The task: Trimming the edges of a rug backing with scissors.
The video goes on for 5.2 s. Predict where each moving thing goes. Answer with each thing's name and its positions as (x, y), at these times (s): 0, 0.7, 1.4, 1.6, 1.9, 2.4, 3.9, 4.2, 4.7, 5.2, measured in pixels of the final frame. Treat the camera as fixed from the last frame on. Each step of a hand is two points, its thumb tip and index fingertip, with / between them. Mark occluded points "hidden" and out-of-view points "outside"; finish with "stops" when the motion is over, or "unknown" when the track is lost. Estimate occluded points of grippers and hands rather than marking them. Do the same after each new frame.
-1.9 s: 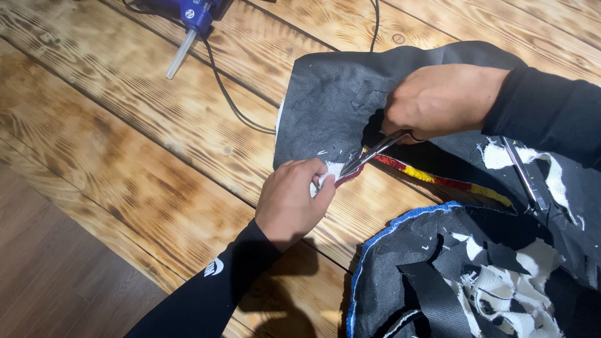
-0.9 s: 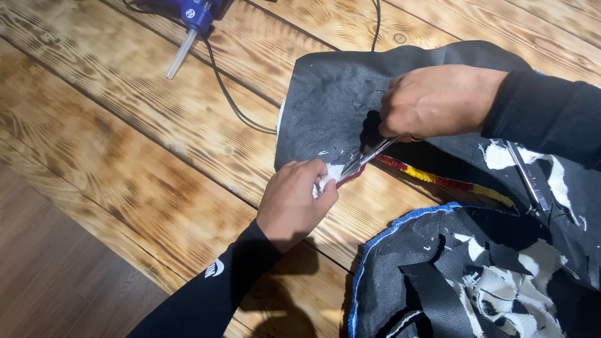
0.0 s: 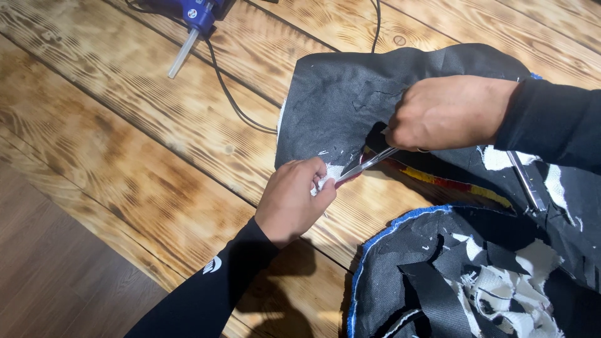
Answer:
left hand: (334, 181)/(321, 183) (332, 182)/(319, 184) (332, 180)/(322, 176) (330, 180)/(322, 177) (331, 180)/(321, 176) (333, 178)/(325, 174) (333, 178)/(325, 176) (334, 178)/(328, 176) (335, 177)/(330, 175) (337, 192)/(322, 176)
right hand: (409, 141)/(407, 137) (413, 153)/(418, 144) (406, 156)/(411, 145) (405, 150)/(408, 144) (408, 160)/(420, 147) (414, 164)/(419, 153) (411, 172)/(420, 155) (413, 176)/(416, 157) (410, 171)/(417, 158) (408, 165)/(411, 153)

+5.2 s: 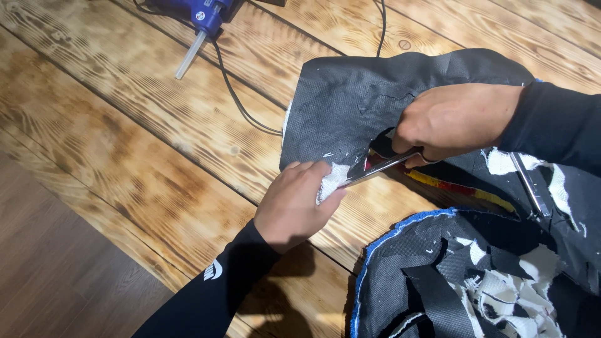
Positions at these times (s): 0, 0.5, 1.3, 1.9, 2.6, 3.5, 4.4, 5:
left hand: (340, 192)/(325, 175) (333, 186)/(328, 182) (331, 180)/(328, 179) (333, 180)/(329, 179) (334, 177)/(330, 177) (335, 187)/(329, 177) (328, 182)/(326, 187) (329, 180)/(327, 182)
right hand: (412, 165)/(415, 153) (416, 169)/(421, 154) (424, 185)/(433, 167) (411, 172)/(415, 157) (419, 186)/(427, 174) (411, 176)/(416, 162) (406, 185)/(405, 170) (415, 190)/(414, 180)

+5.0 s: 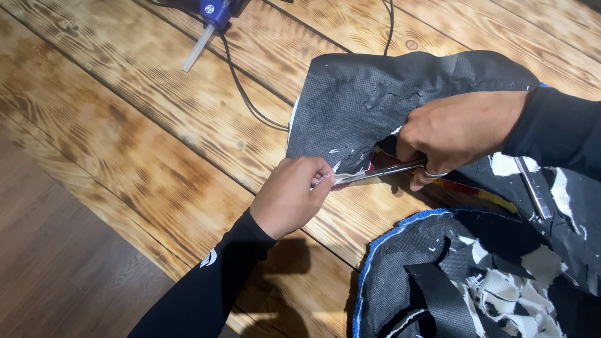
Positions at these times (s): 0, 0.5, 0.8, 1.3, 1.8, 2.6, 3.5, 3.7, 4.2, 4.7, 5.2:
left hand: (332, 178)/(330, 180) (332, 176)/(330, 181) (334, 175)/(328, 176) (333, 174)/(330, 177) (334, 171)/(332, 173) (337, 171)/(335, 173) (335, 170)/(333, 170) (337, 169)/(334, 170) (336, 168)/(334, 168) (338, 167)/(337, 168) (339, 167)/(338, 165)
right hand: (418, 190)/(417, 180) (412, 181)/(416, 167) (412, 179)/(413, 166) (412, 192)/(422, 179) (415, 194)/(424, 179) (417, 197)/(433, 176) (415, 199)/(430, 183) (417, 203)/(434, 183) (417, 200)/(433, 185) (415, 202)/(432, 184) (419, 205)/(429, 186)

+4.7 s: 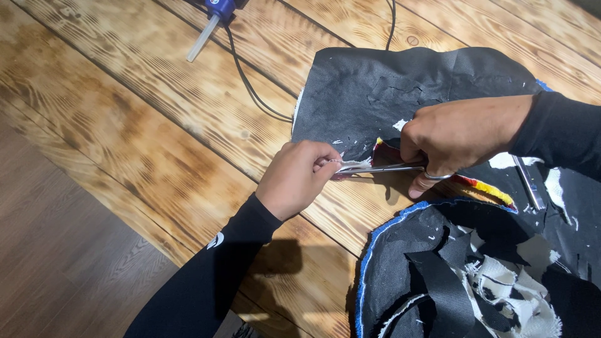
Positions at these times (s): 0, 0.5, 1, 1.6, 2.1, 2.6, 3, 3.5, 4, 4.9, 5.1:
silver metal scissors: (392, 168) (394, 169) (391, 169) (390, 168) (394, 167) (393, 163) (396, 163) (394, 162) (406, 162) (416, 182) (414, 180)
white strip of rug backing cloth: (346, 164) (347, 164) (348, 163) (349, 163) (353, 163) (353, 164) (353, 164) (355, 163) (346, 160) (345, 185) (339, 182)
left hand: (338, 163)/(337, 163) (339, 163)/(338, 161) (340, 162)/(340, 160) (341, 161)/(341, 160) (343, 162)/(343, 158) (343, 163)/(344, 158) (343, 163)/(344, 158) (345, 160)/(347, 156) (342, 168)/(342, 154) (312, 190)/(331, 173) (317, 187)/(324, 166)
right hand: (413, 198)/(429, 181) (417, 201)/(426, 183) (411, 200)/(423, 184) (415, 201)/(425, 183) (419, 195)/(417, 172) (415, 184)/(430, 165) (417, 196)/(435, 174) (416, 191)/(439, 166) (446, 182)/(456, 163) (428, 227)/(443, 217) (427, 230)/(436, 226)

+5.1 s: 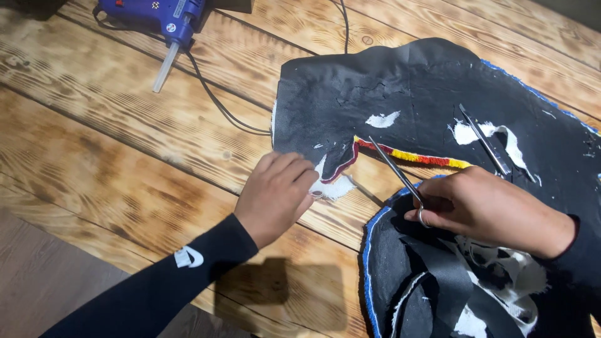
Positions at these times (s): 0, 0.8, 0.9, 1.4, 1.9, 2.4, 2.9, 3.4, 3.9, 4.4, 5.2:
silver metal scissors: (399, 175) (410, 249) (408, 252) (396, 220) (374, 230) (349, 236) (352, 236) (351, 237) (349, 235) (346, 236) (351, 239)
white strip of rug backing cloth: (331, 188) (355, 152) (356, 153) (336, 162) (334, 204) stops
left hand: (311, 196)/(314, 175) (350, 152)/(341, 146) (351, 153)/(343, 147) (338, 170)/(337, 158) (312, 218)/(317, 205) (307, 214)/(317, 203) (308, 213)/(318, 201) (310, 213)/(322, 201) (311, 210)/(322, 200) (311, 211)/(321, 202) (317, 210)/(315, 202)
right hand: (419, 219)/(425, 214) (417, 296)/(459, 296) (416, 306)/(449, 302) (393, 268)/(445, 262) (364, 262)/(373, 283) (345, 260)/(360, 286) (354, 251)/(364, 288) (351, 256)/(361, 290) (346, 252)/(357, 285) (338, 258)/(349, 289) (348, 262)/(362, 291)

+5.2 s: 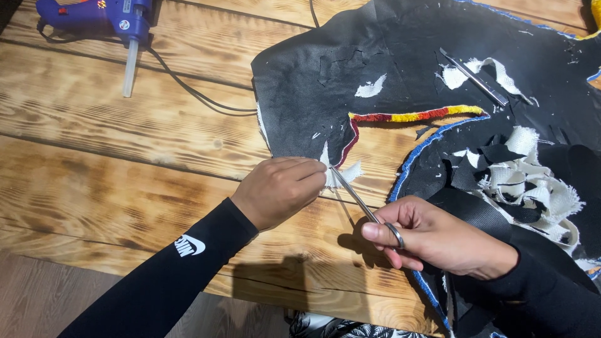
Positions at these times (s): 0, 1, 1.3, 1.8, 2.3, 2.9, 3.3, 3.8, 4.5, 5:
right hand: (367, 230)/(387, 254) (368, 227)/(387, 255) (370, 228)/(389, 253) (375, 221)/(387, 252) (379, 222)/(392, 256) (365, 223)/(383, 258) (370, 227)/(385, 257) (371, 225)/(392, 255) (357, 225)/(377, 256) (359, 226)/(381, 258)

